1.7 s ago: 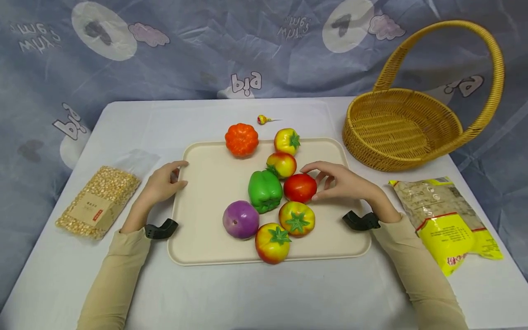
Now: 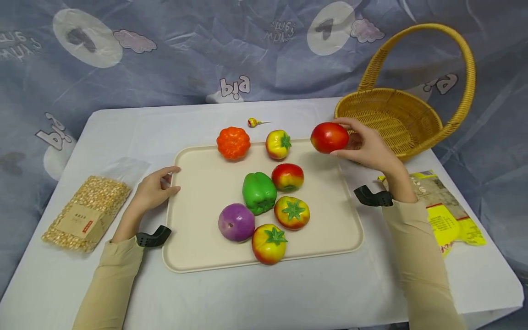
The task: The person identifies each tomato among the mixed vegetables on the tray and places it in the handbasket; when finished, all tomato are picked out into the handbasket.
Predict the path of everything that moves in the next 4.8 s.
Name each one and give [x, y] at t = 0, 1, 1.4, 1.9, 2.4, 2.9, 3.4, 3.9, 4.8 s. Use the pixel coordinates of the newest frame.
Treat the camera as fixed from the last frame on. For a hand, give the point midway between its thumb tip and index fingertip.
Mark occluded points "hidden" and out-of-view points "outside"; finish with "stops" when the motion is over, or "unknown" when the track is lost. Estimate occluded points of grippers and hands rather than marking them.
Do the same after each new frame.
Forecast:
red tomato: [329, 138] [363, 115] [371, 117] [377, 114] [366, 117] stops
wicker handbasket: [388, 126] [388, 126] [388, 126] [388, 126] [388, 126] [388, 126] [390, 123] [381, 121] [376, 120]
right hand: [338, 139] [372, 114] [380, 115] [386, 113] [389, 107] [369, 106] [346, 119] [343, 127] [330, 137]

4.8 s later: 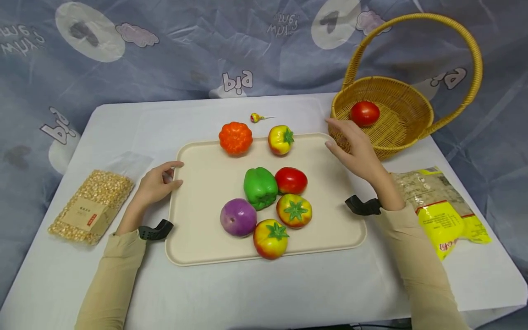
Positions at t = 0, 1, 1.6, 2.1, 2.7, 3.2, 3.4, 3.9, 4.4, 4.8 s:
red and yellow tomato: [290, 181] [291, 181] [295, 176] [315, 149] [351, 113] [358, 117] stops
right hand: [333, 132] [293, 176] [296, 175] [319, 148] [356, 107] [363, 109] [364, 110] [367, 106] [372, 103] [375, 96]

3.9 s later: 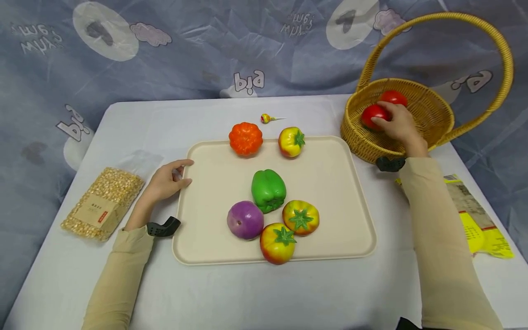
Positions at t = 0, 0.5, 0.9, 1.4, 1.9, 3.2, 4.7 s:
red and yellow tomato: [291, 142] [291, 142] [291, 142] [291, 142] [291, 142] [304, 154] [372, 122]
right hand: [382, 109] [388, 106] [392, 99] [361, 104] [316, 113] [306, 147] [378, 117]

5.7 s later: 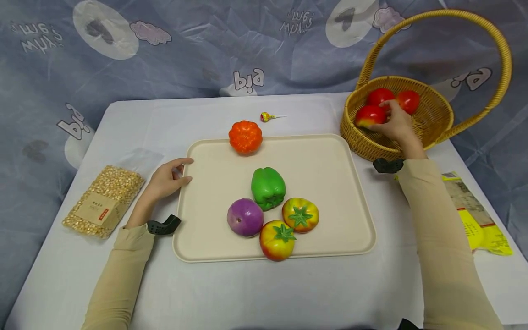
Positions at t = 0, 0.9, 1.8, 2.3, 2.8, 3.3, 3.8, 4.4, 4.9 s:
yellow-red tomato with green leaves: [300, 214] [300, 214] [300, 214] [300, 214] [299, 215] [301, 215] [313, 202] [351, 161] [380, 136]
right hand: [383, 115] [387, 114] [349, 144] [313, 203] [303, 226] [303, 227] [316, 213] [356, 168] [383, 138]

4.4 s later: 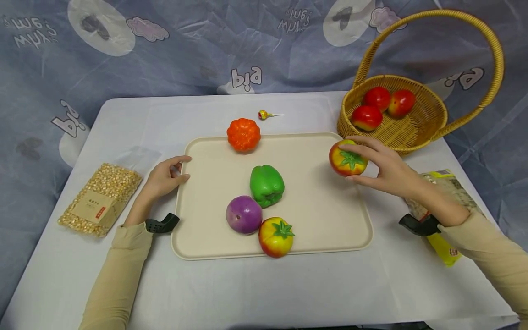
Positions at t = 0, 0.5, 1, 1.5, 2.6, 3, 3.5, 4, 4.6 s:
yellow-red tomato with green leaves: [348, 158] [377, 133] [398, 118] [395, 119] stops
right hand: [353, 165] [380, 135] [400, 114] [398, 115] [405, 111] [404, 110] [384, 122] [356, 143] [318, 184]

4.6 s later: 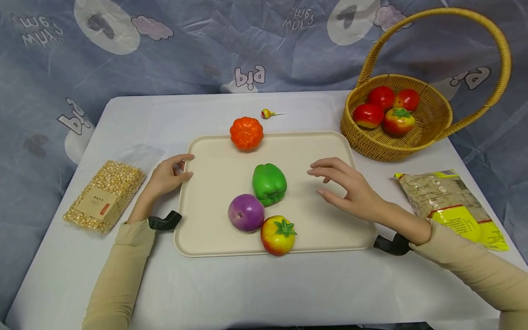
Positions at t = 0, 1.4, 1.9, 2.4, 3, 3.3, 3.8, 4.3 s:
yellow-red tomato with green leaves: [278, 235] [277, 235] [283, 234] [300, 222] [326, 189] [339, 169] [372, 137] [391, 125]
right hand: [321, 182] [283, 238] [289, 238] [308, 225] [336, 192] [350, 171] [381, 138] [399, 123]

